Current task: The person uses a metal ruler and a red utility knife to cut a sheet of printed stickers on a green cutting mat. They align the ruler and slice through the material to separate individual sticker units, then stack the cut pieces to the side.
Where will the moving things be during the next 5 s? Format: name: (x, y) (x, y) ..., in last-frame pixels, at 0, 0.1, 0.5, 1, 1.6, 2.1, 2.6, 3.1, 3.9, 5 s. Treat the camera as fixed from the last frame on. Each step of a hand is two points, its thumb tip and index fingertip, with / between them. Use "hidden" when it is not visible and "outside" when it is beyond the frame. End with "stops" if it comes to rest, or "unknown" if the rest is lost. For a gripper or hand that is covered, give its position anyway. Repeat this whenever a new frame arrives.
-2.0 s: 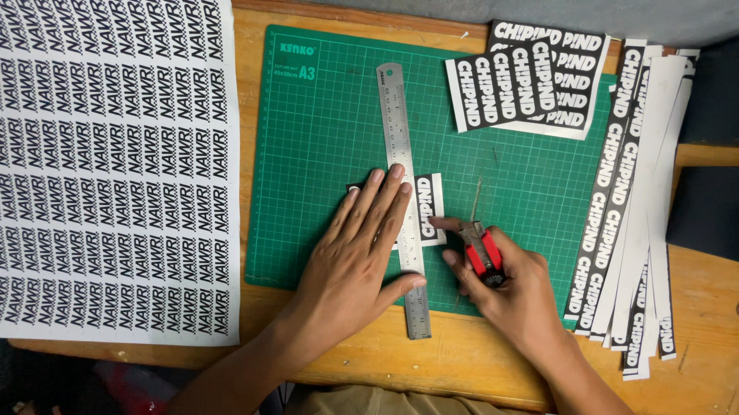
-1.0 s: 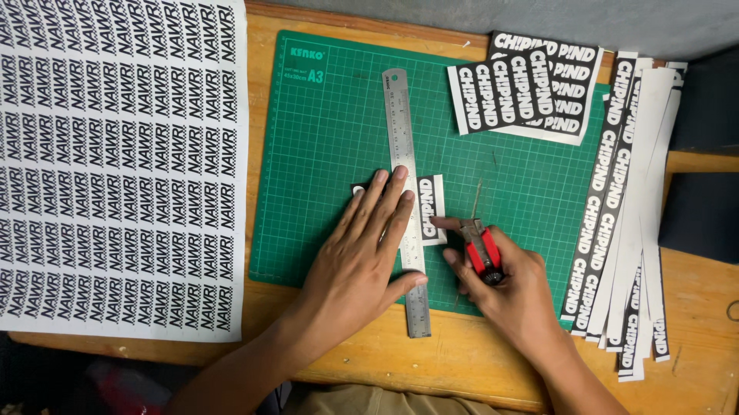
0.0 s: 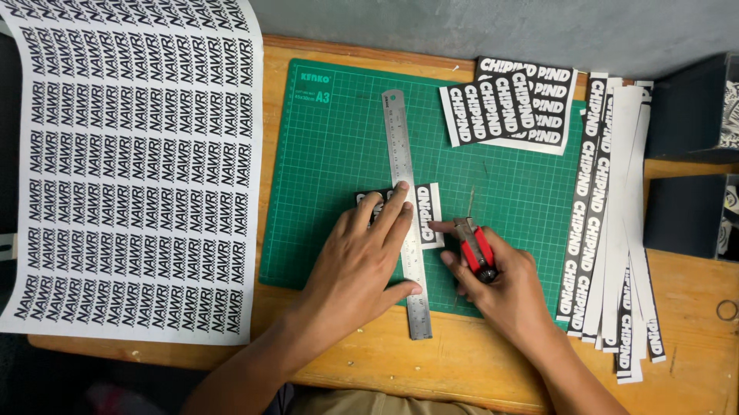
red utility knife: (476, 248) (476, 248) (476, 248) (476, 248) (458, 230) (424, 213) (428, 272) (521, 259) (462, 209) (457, 226)
single CHIPIND sticker with white border: (428, 216) (428, 216) (428, 216) (428, 216) (428, 216) (432, 216) (435, 217) (479, 246) (530, 179) (530, 179)
left hand: (417, 288)/(410, 209) (419, 289)/(410, 212) (417, 288)/(410, 209) (420, 289)/(411, 210) (420, 289)/(410, 209) (409, 292)/(406, 217) (415, 285)/(405, 216) (418, 291)/(405, 215) (420, 295)/(408, 200) (406, 297)/(393, 210)
right hand: (445, 255)/(436, 229) (445, 254)/(436, 228) (445, 255)/(436, 228) (445, 255)/(437, 228) (448, 260)/(458, 201) (418, 231)/(427, 184) (431, 303)/(437, 252) (493, 275)/(514, 250) (442, 225)/(459, 194) (442, 227)/(451, 188)

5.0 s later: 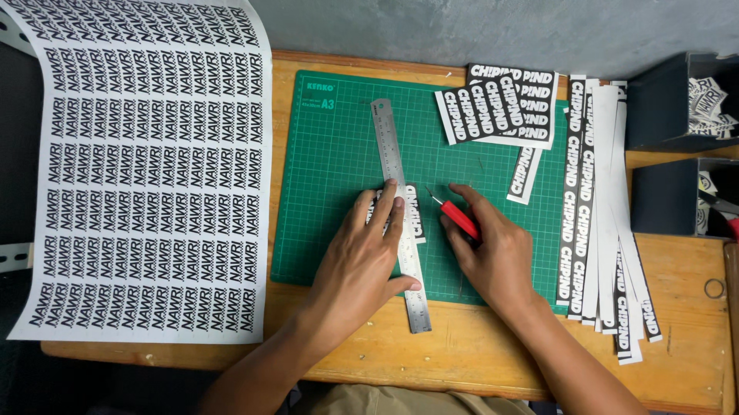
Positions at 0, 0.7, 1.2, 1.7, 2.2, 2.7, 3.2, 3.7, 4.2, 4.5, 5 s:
red utility knife: (458, 218) (453, 211) (453, 209) (453, 209) (453, 210) (482, 205) (518, 199) (489, 199) (488, 198) (487, 198) (477, 196)
left hand: (413, 289)/(397, 206) (402, 283)/(392, 205) (406, 288)/(395, 200) (407, 283)/(396, 197) (408, 281)/(396, 196) stops
right hand: (444, 220)/(451, 183) (441, 231)/(447, 201) (441, 228)/(448, 198) (442, 228)/(448, 199) (442, 228)/(450, 201) (597, 314)/(565, 337) (475, 220)/(501, 172) (458, 213)/(475, 172) (459, 212)/(473, 170) (458, 213)/(474, 170) (466, 215)/(479, 173)

